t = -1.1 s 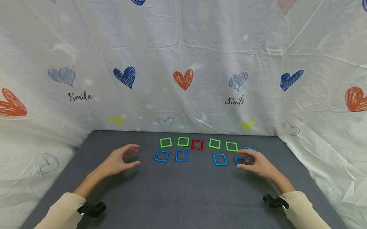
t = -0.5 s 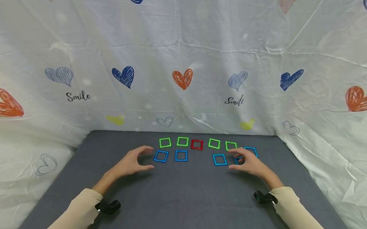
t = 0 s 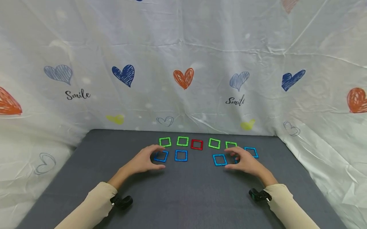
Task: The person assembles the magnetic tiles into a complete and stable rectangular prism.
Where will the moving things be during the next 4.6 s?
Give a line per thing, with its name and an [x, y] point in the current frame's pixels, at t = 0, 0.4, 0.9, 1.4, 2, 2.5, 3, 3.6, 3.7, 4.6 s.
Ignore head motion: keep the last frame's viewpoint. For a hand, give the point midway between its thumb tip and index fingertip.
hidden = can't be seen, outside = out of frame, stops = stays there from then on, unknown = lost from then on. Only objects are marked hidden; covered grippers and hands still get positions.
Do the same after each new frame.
blue square magnetic tile: [181, 156] [181, 156] [181, 156] [181, 156] [181, 157] [182, 155] [182, 154] [186, 155] [187, 156] [191, 157]
blue square magnetic tile: [220, 160] [220, 160] [220, 160] [220, 160] [219, 161] [219, 160] [218, 158] [213, 159] [212, 159] [204, 158]
left hand: [164, 158] [170, 156] [174, 156] [181, 156] [181, 157] [182, 155] [181, 155] [186, 156] [186, 156] [190, 158]
right hand: [224, 159] [221, 159] [219, 160] [218, 160] [218, 160] [217, 161] [216, 158] [211, 159] [210, 159] [201, 158]

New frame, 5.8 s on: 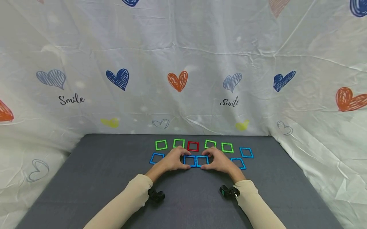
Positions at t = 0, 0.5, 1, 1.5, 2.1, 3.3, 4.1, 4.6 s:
left hand: [190, 162] [189, 161] [175, 159] [149, 165] [137, 163] [150, 159] [154, 159] [153, 159]

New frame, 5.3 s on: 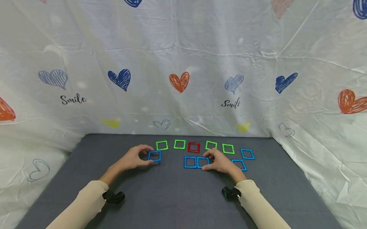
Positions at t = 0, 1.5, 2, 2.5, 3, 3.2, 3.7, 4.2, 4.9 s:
blue square magnetic tile: [154, 156] [159, 155] [161, 155] [164, 156] [165, 155] [168, 156] [172, 156] [174, 157] [178, 158]
left hand: [152, 157] [156, 155] [158, 155] [162, 156] [166, 155] [168, 155] [172, 155] [175, 154] [179, 156]

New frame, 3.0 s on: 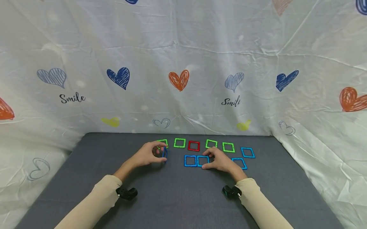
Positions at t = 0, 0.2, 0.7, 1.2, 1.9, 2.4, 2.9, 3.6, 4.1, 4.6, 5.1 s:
blue square magnetic tile: [165, 154] [168, 155] [172, 155] [174, 155] [178, 157] [181, 157] stops
left hand: [166, 153] [168, 154] [172, 154] [174, 153] [179, 155] [182, 155] stops
right hand: [201, 162] [201, 162] [201, 162] [201, 162] [201, 161] [201, 162] [201, 162] [201, 162] [207, 159] [221, 159] [234, 164]

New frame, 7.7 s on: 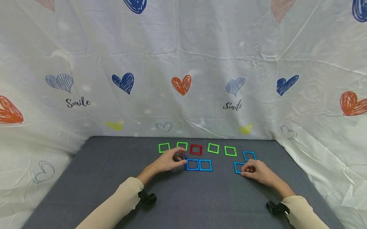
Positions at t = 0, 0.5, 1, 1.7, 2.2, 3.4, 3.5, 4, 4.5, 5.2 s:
blue square magnetic tile: [241, 168] [240, 167] [237, 166] [226, 162] [217, 162] [204, 168] [203, 168] [199, 169] [196, 167] [194, 169]
right hand: [241, 174] [241, 173] [237, 171] [226, 166] [217, 165] [205, 165] [204, 165] [200, 165] [198, 166] [195, 166]

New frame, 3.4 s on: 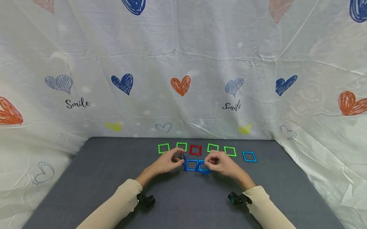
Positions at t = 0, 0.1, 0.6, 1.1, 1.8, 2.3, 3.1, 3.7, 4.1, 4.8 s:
blue square magnetic tile: [204, 168] [202, 168] [199, 169] [196, 168] [194, 169] stops
right hand: [204, 165] [204, 165] [200, 165] [198, 166] [194, 166] [193, 166] [192, 166] [192, 166] [195, 164] [220, 164]

